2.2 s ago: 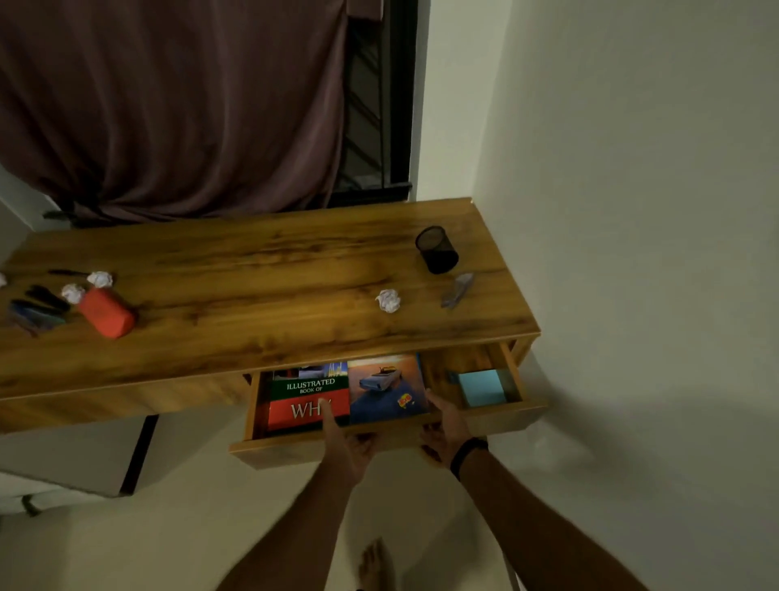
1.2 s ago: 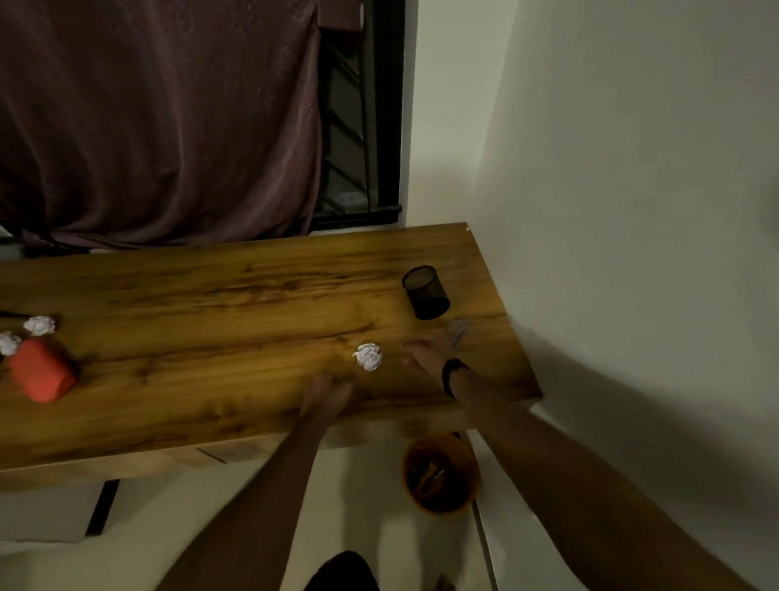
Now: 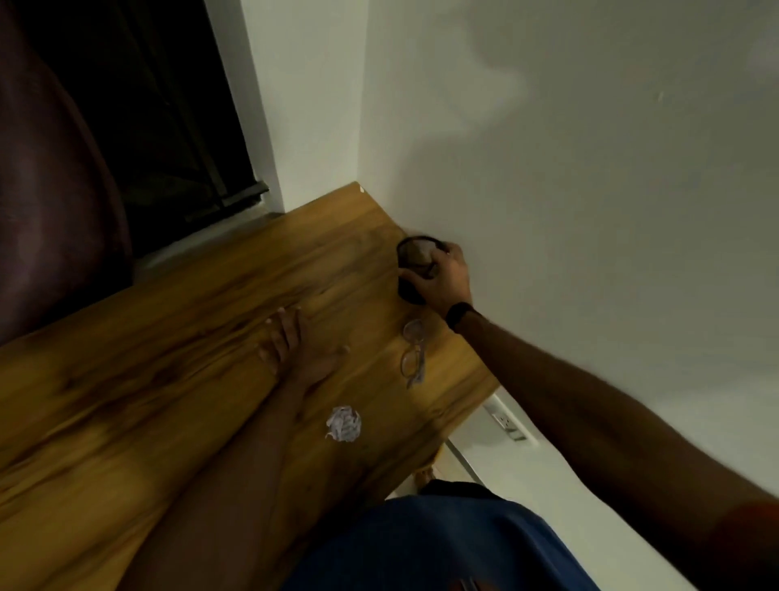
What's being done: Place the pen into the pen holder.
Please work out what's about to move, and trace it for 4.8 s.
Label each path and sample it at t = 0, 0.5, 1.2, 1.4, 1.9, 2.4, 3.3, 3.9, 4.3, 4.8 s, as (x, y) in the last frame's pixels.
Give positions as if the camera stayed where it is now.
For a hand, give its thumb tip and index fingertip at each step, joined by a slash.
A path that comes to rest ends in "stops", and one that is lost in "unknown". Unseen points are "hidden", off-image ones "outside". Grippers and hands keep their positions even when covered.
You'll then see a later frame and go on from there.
black mesh pen holder: (419, 268) (425, 283) stops
pink pen: outside outside outside outside outside outside outside outside outside (275, 441)
dark blue capped pen: outside outside outside outside outside outside outside outside outside (304, 449)
left hand: (351, 349)/(299, 310) (340, 351)/(297, 331) (201, 588)/(149, 568) outside outside outside outside outside outside (265, 422)/(284, 407)
right hand: (402, 270)/(422, 253) (430, 324)/(444, 307) (205, 514)/(206, 449) outside/(84, 578) outside outside outside outside outside (307, 434)/(306, 449)

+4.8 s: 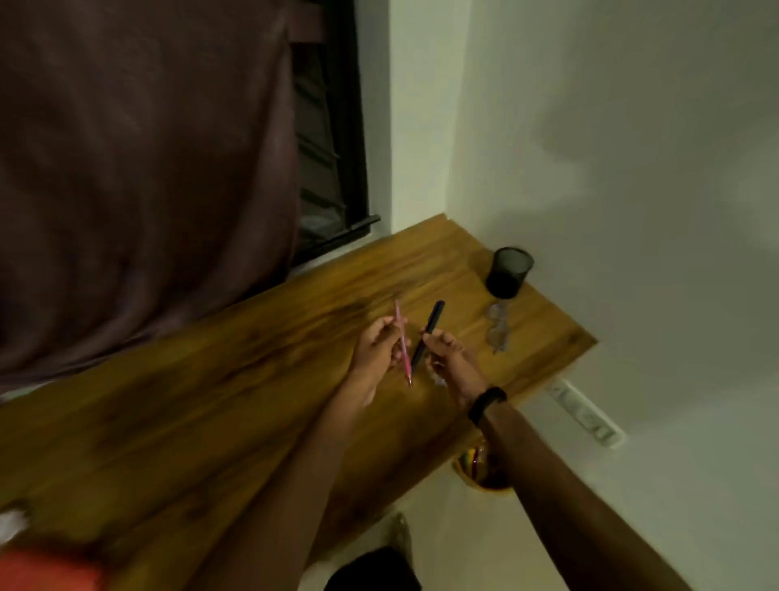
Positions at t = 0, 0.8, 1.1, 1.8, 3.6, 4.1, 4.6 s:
pink pen: (403, 342) (502, 245) hidden hidden hidden hidden hidden
dark blue capped pen: (427, 334) (533, 242) (517, 257) (522, 264) stops
left hand: (397, 327)/(408, 322) (501, 248)/(502, 245) (490, 269)/(485, 262) (338, 405)/(327, 399) unknown
right hand: (424, 339)/(425, 346) (527, 244)/(530, 247) (513, 260)/(515, 258) (338, 378)/(333, 369) unknown

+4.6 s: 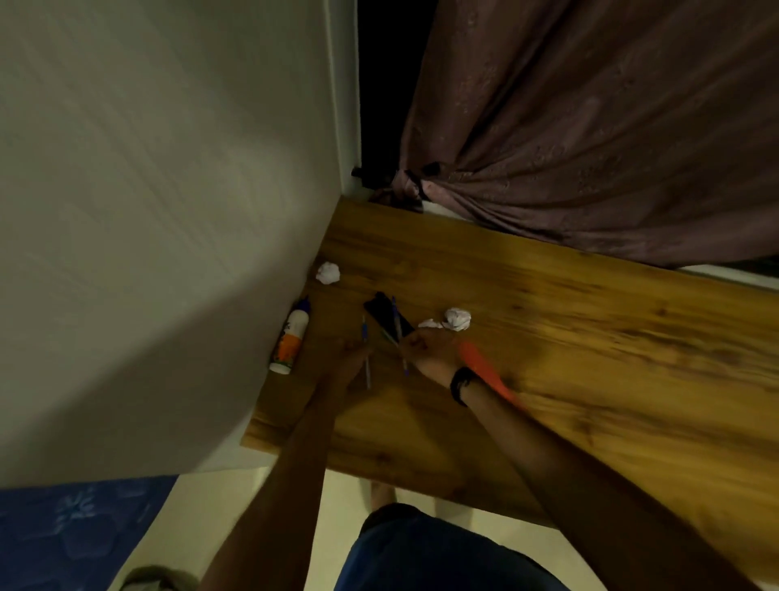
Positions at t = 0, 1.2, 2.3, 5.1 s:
blue ballpoint pen: (366, 353) outside outside hidden
clear pen with violet-blue cap: (399, 333) outside outside hidden
left hand: (373, 343)/(363, 350) outside outside unknown
right hand: (401, 344)/(401, 350) outside outside (367, 320)/(367, 304)

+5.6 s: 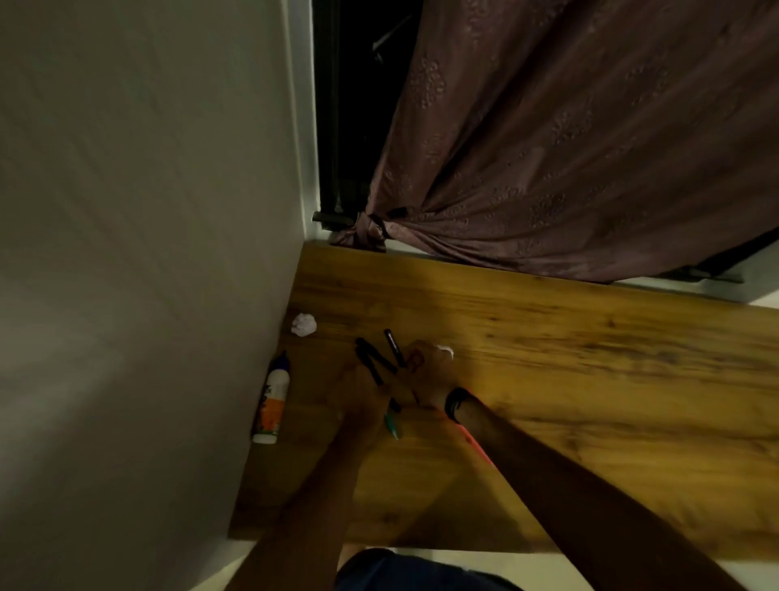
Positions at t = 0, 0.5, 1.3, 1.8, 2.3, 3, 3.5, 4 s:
teal pen: (404, 423) (430, 436) outside outside outside outside outside outside
dark capped pen: (399, 357) (509, 401) outside outside outside outside outside hidden
right hand: (392, 369)/(405, 369) (511, 409)/(512, 399) outside outside outside outside outside (724, 471)/(703, 436)

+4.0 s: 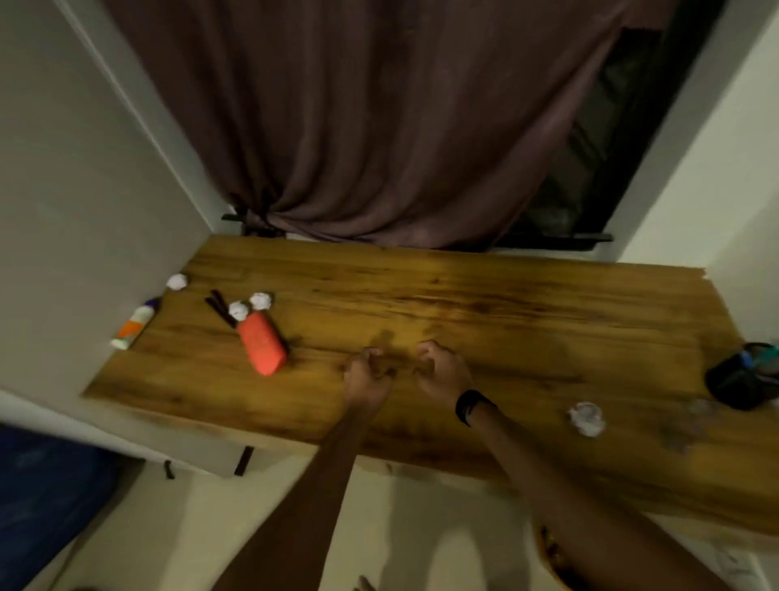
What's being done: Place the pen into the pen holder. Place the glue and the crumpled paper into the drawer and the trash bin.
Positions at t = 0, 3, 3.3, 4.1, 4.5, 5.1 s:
dark capped pen: (218, 311) (558, 425) (693, 371) (757, 352) hidden hidden
dark capped pen: (224, 306) (596, 454) (750, 438) outside hidden hidden
left hand: (393, 374)/(382, 357) (573, 410)/(566, 408) (709, 362)/(702, 356) outside (670, 344)/(662, 330) (393, 372)/(383, 355)
right hand: (413, 369)/(417, 346) (595, 456)/(598, 467) (765, 435)/outside outside (695, 338)/(699, 312) (421, 353)/(421, 332)

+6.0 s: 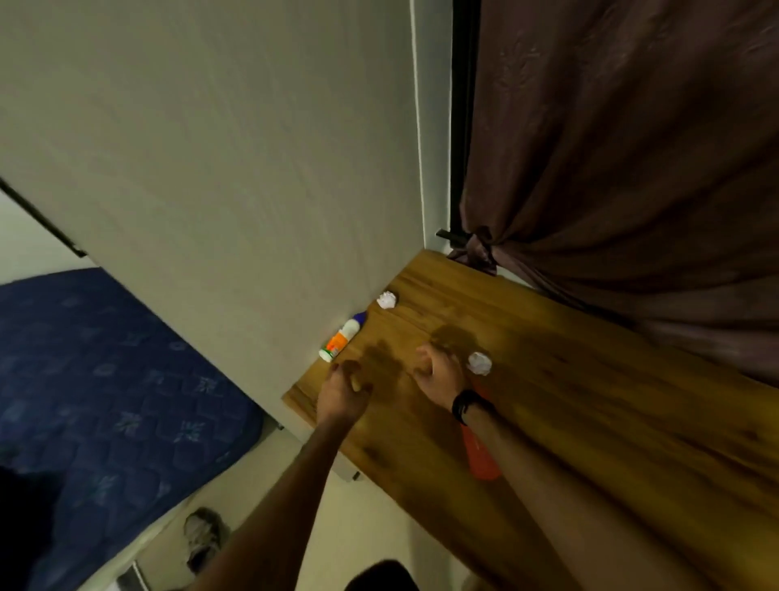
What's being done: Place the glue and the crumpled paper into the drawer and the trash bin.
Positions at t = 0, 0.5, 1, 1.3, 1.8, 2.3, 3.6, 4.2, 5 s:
white glue bottle with orange label and blue cap: (342, 338) (366, 349) (390, 361) (420, 375) outside outside outside outside outside
right hand: (415, 372)/(416, 354) (420, 334)/(435, 320) (404, 365)/(414, 355) (426, 374)/(427, 372) outside outside outside outside outside

